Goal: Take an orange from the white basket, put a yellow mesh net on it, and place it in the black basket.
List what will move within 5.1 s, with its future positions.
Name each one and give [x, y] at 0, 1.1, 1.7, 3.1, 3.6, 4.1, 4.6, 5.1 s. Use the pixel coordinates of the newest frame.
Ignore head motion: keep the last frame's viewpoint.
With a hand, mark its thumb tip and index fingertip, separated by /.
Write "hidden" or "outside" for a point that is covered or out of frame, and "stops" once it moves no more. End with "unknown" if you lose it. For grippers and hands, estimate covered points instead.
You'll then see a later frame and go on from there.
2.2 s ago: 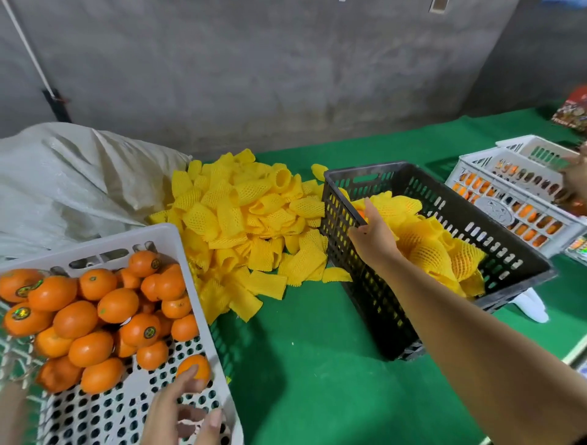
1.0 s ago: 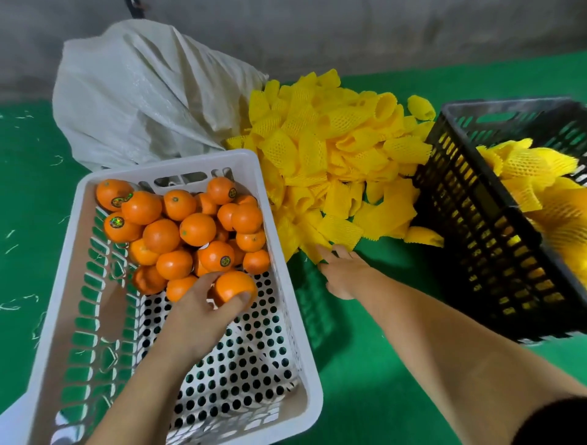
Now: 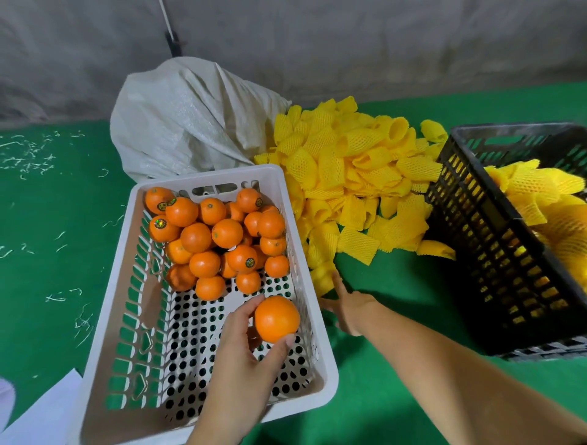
orange: [276, 318] [307, 341] [304, 332] [275, 310] [266, 310] [310, 316] [320, 316] [312, 317]
yellow mesh net: [323, 278] [324, 275] [293, 282] [282, 275] [278, 281] [306, 287] [308, 291] [304, 288]
left hand: [294, 340]/[266, 297] [320, 375]/[300, 310] [306, 359]/[297, 313] [294, 330]/[271, 292] [285, 323]/[259, 296] [281, 324]/[282, 313] [290, 337]/[287, 326] [276, 325]/[277, 317]
right hand: [348, 318]/[309, 295] [318, 277]/[330, 281] [316, 306]/[307, 303] [307, 312]/[298, 284] [302, 328]/[300, 311] [300, 336]/[314, 279] [306, 334]/[324, 282] [294, 342]/[312, 281]

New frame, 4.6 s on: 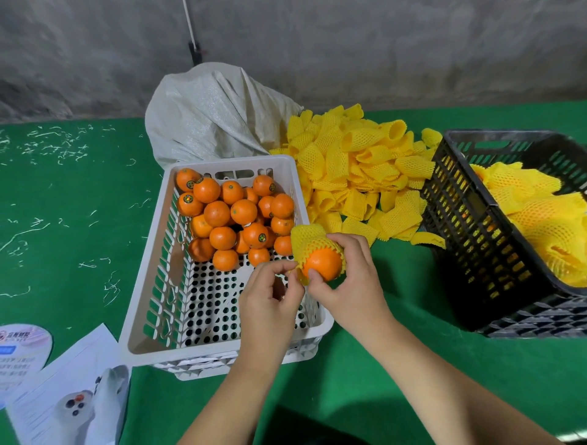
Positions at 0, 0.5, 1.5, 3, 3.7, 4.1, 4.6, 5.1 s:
orange: [322, 262] [315, 260] [317, 260] [272, 261] [266, 260] [259, 253] [307, 262] [467, 196]
yellow mesh net: [313, 245] [310, 243] [312, 244] [274, 251] [267, 253] [259, 246] [305, 254] [464, 193]
left hand: [297, 272]/[296, 265] [286, 269]/[288, 260] [290, 273]/[292, 267] [289, 273]/[266, 254] [276, 271]/[261, 247] [259, 257]/[261, 241] [318, 278]/[286, 234] [339, 288]/[320, 252]
right hand: [310, 272]/[326, 236] [301, 274]/[317, 233] [303, 273]/[325, 233] [307, 269]/[295, 252] [302, 271]/[297, 257] [275, 294]/[281, 253] [297, 266]/[300, 237] [510, 186]/[459, 206]

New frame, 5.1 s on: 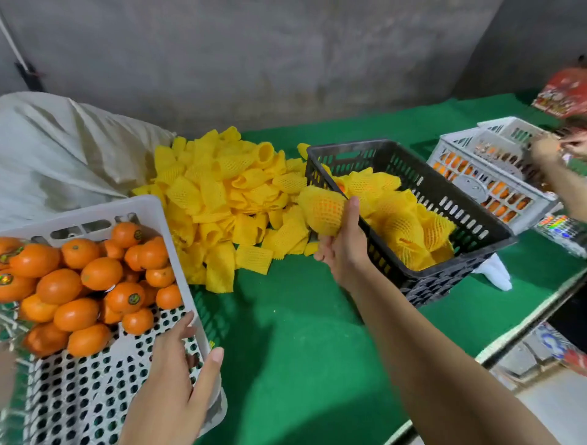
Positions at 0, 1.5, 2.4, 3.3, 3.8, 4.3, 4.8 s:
orange with sticker: [126, 297] [159, 302] [158, 353] [148, 366] [156, 362] [163, 385] [149, 361]
yellow mesh net: [253, 259] [253, 259] [192, 312] [175, 304] [186, 297] [176, 298] [172, 304]
left hand: [218, 346]/[192, 307] [175, 311]/[156, 294] [180, 369]/[164, 334] [135, 378]/[147, 332] [139, 368]/[161, 334] [150, 394]/[173, 338] [149, 362]/[146, 336]
right hand: [353, 198]/[323, 221] [263, 294]/[259, 273] [179, 329]/[173, 309] [175, 326]/[180, 331] [171, 341]/[177, 332] [192, 333]/[177, 317] [183, 321]/[191, 324]

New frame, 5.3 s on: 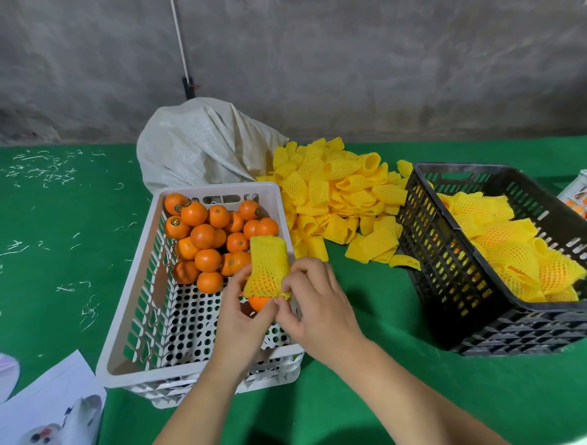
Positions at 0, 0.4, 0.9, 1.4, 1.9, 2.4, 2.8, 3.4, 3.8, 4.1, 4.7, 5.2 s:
orange with sticker: [263, 295] [268, 297] [268, 297] [264, 290] [253, 282] [280, 282] [291, 285] [277, 279] [281, 281] [275, 292] [334, 264] [503, 199]
yellow mesh net: [268, 266] [261, 263] [267, 262] [260, 260] [261, 262] [281, 266] [280, 279] [272, 270] [276, 275] [272, 287] [333, 262] [499, 199]
left hand: [279, 295]/[255, 261] [265, 288]/[261, 269] [262, 284]/[266, 271] [264, 275]/[262, 267] [270, 286]/[249, 267] [263, 290]/[263, 270] [262, 292]/[265, 288] [255, 291]/[255, 279] [267, 304]/[270, 295] [269, 278]/[273, 270] [300, 307]/[303, 279] [326, 328]/[310, 314]
right hand: [281, 298]/[288, 289] [286, 274]/[285, 264] [292, 264]/[285, 261] [286, 275]/[280, 265] [293, 284]/[288, 276] [269, 295]/[288, 251] [274, 288]/[289, 257] [267, 293]/[280, 257] [269, 303]/[295, 270] [280, 321]/[281, 258] [331, 259]/[330, 254] [462, 205]/[508, 202]

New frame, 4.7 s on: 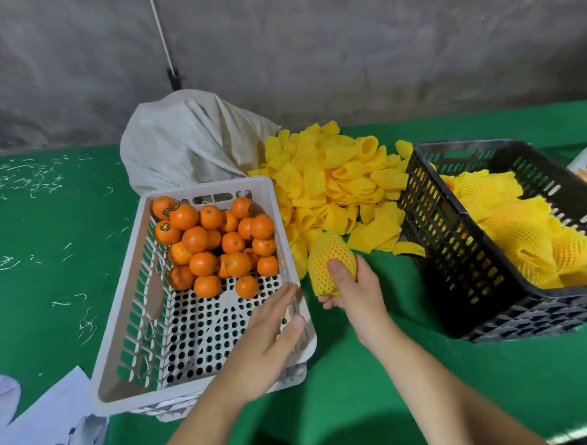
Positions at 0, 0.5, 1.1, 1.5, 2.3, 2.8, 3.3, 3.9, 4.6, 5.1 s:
orange with sticker: [332, 265] [511, 178] hidden hidden hidden hidden hidden hidden hidden hidden
yellow mesh net: [331, 262] [507, 178] hidden hidden hidden hidden hidden hidden hidden hidden
orange: [247, 286] [247, 286] [248, 286] [247, 298] [247, 276] [234, 294] [251, 316] [241, 299] [241, 288] [248, 288]
yellow mesh net: [298, 258] [298, 258] [298, 258] [293, 252] [294, 250] [255, 307] [268, 287] [268, 275] [249, 279] [248, 283]
left hand: [297, 317]/[299, 283] [328, 334]/[311, 316] [269, 275]/[252, 260] [257, 306]/[247, 278] [255, 275]/[249, 270] [230, 298]/[247, 295] [240, 329]/[256, 293] [243, 305]/[242, 291] [250, 303]/[231, 278] [253, 299]/[231, 279]
right hand: [328, 261]/[328, 253] [466, 188]/[516, 181] [378, 260]/[370, 240] [294, 276]/[285, 266] [291, 262]/[299, 248] [249, 314]/[252, 312] [250, 314]/[254, 310] [265, 303]/[267, 312] [254, 313]/[263, 319] [249, 319]/[264, 295]

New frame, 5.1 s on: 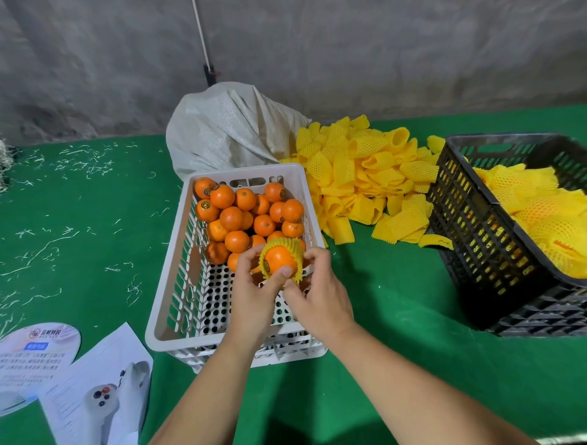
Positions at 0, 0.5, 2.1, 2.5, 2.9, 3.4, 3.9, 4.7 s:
orange: [280, 261] [297, 259] [490, 177] [483, 165] stops
yellow mesh net: [283, 252] [292, 254] [486, 174] [482, 163] stops
orange with sticker: [257, 243] [257, 243] [257, 243] [257, 243] [267, 255] [263, 266] [279, 220] [265, 264]
yellow mesh net: hidden hidden hidden hidden hidden hidden [327, 204] [284, 254]
left hand: [288, 264]/[269, 247] [274, 273]/[281, 258] [327, 285]/[310, 248] [326, 280]/[314, 253] [286, 257]/[270, 239] [269, 275]/[261, 256] [285, 231]/[273, 212] [274, 253]/[266, 245]
right hand: [284, 281]/[298, 262] [286, 272]/[305, 245] [508, 145]/[491, 179] [446, 188]/[458, 168] [386, 226]/[381, 203] [384, 199]/[388, 185] [329, 197]/[330, 187] [282, 273]/[277, 249]

